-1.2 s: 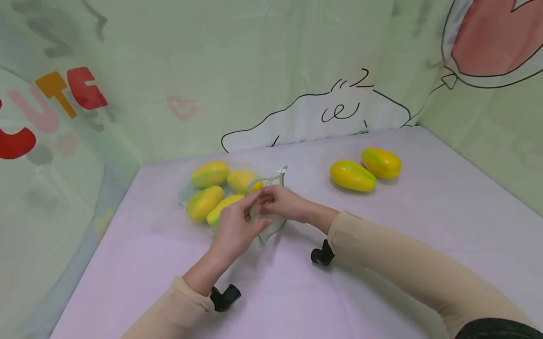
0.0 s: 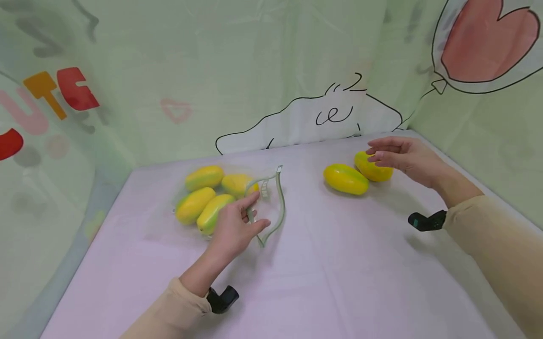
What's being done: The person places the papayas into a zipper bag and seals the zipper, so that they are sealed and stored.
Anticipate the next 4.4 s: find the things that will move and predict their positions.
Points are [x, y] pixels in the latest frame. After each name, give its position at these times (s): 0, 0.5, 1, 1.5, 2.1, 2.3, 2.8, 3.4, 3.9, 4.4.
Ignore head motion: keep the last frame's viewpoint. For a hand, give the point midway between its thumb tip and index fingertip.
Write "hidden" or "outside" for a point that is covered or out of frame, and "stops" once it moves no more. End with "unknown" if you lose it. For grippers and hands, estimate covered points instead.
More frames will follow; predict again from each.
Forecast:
yellow-green papaya: [373, 167] [373, 167] [375, 165] [392, 153] [370, 157] [350, 167] [299, 196] [279, 194] [275, 201] [267, 211]
left hand: [278, 207] [278, 207] [278, 208] [278, 208] [284, 207] [284, 208] [285, 209] stops
right hand: [380, 153] [391, 151] [394, 160] [413, 147] [387, 152] [368, 163] [316, 191] [296, 188] [290, 199] [284, 207]

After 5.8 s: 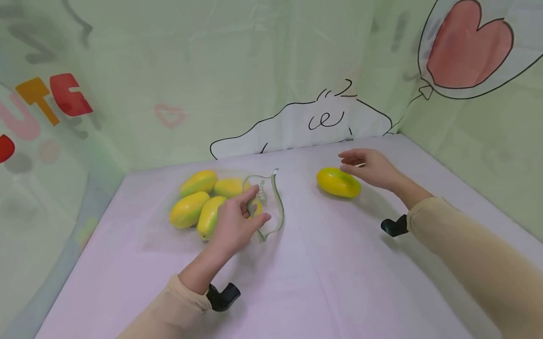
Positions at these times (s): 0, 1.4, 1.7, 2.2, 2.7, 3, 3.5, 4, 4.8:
yellow-green papaya: [339, 183] [340, 176] [322, 179] [290, 189] [279, 193] [271, 190] [266, 185] [265, 192] [255, 190]
left hand: [277, 200] [279, 201] [279, 201] [282, 203] [287, 209] [288, 210] [289, 209] [291, 213] [288, 215]
right hand: [351, 163] [353, 164] [343, 170] [317, 190] [302, 196] [295, 194] [291, 196] [291, 202] [316, 177]

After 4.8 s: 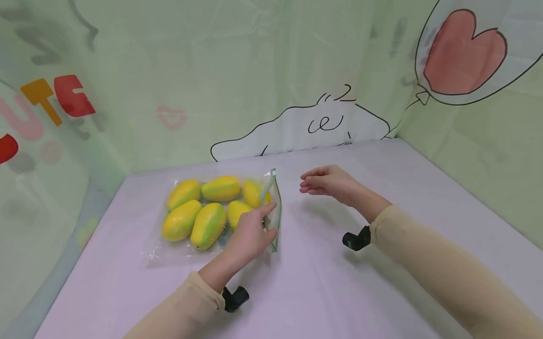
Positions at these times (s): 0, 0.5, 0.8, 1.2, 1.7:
left hand: [288, 216] [289, 217] [294, 225] [308, 231] [301, 203]
right hand: [316, 179] [346, 170] [343, 170] [333, 168] [320, 169]

